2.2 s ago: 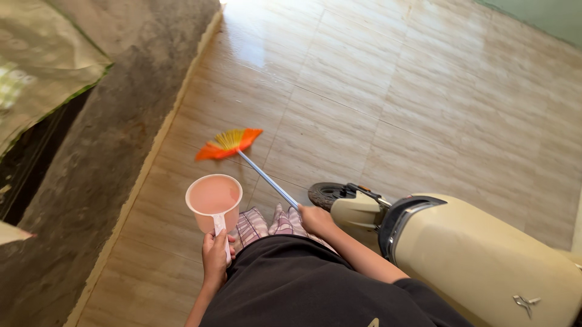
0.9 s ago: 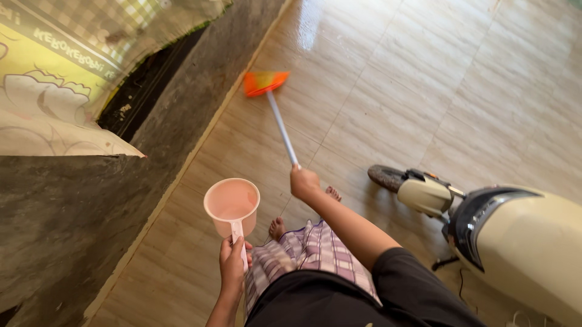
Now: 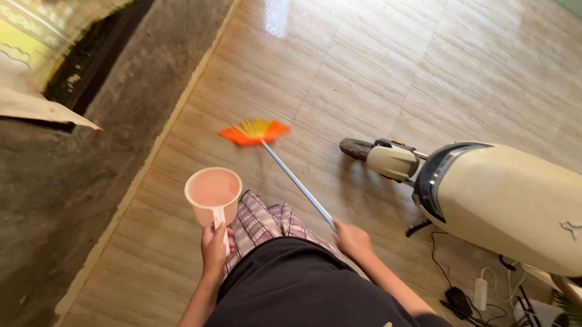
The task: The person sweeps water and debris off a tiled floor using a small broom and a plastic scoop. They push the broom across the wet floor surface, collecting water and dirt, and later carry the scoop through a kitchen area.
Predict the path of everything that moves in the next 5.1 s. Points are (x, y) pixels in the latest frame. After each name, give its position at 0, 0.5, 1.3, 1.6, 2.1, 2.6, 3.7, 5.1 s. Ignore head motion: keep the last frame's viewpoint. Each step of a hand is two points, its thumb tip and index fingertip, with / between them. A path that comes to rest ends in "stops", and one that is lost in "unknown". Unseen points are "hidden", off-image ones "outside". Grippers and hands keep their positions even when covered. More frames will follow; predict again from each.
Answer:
orange broom with blue handle: (281, 164) (312, 182) (318, 180) (336, 243) (287, 211) (316, 264) (361, 292) (371, 142)
pink plastic scoop: (214, 194) (283, 217) (283, 268) (269, 279) (251, 322) outside outside (361, 202)
left hand: (221, 223)/(223, 222) (286, 250)/(284, 248) (291, 301)/(290, 297) (278, 311)/(278, 306) outside outside outside (365, 231)/(362, 231)
right hand: (335, 235)/(335, 222) (373, 273)/(372, 257) (364, 258)/(362, 247) outside/(405, 319) (343, 284)/(342, 276) outside outside (460, 226)/(449, 207)

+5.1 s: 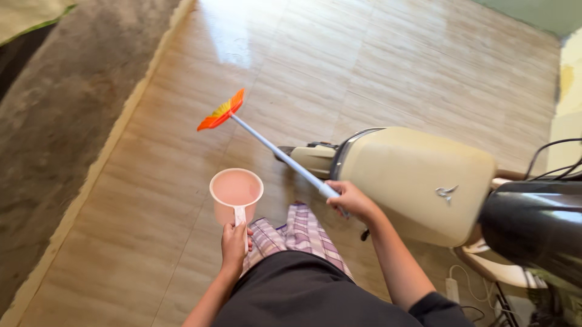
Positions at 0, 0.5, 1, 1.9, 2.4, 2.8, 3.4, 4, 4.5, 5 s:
orange broom with blue handle: (263, 140) (332, 116) (347, 116) (353, 122) (353, 122) (353, 122) (353, 122) hidden hidden hidden
pink plastic scoop: (236, 194) (287, 139) (319, 136) (364, 180) (367, 249) (396, 298) outside outside outside outside
left hand: (241, 224)/(243, 226) (288, 170)/(287, 171) (316, 163)/(316, 165) (359, 236)/(358, 216) (345, 298)/(340, 309) outside outside outside outside outside
right hand: (329, 204)/(321, 188) (387, 140)/(381, 133) (413, 152)/(420, 133) (361, 223)/(348, 223) (372, 303)/(358, 291) outside outside outside outside outside

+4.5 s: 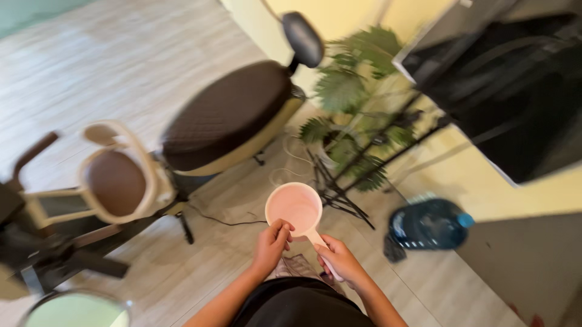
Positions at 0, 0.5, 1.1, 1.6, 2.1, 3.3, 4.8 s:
pink plastic scoop: (294, 211) (413, 230) (528, 237) outside outside outside outside
left hand: (288, 227)/(293, 232) (404, 247)/(408, 254) (511, 245)/(513, 253) outside outside outside outside
right hand: (317, 246)/(311, 241) (434, 271)/(422, 266) (546, 275)/(528, 271) outside outside outside outside

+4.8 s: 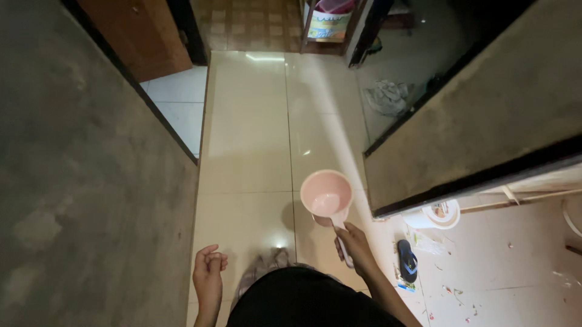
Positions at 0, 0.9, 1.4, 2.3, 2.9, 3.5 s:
pink plastic scoop: (326, 197) (286, 54) (293, 10) outside outside outside
left hand: (215, 255)/(217, 248) (234, 70)/(236, 68) outside outside outside outside
right hand: (337, 228)/(333, 232) (292, 73)/(289, 78) (299, 23)/(297, 29) outside outside outside

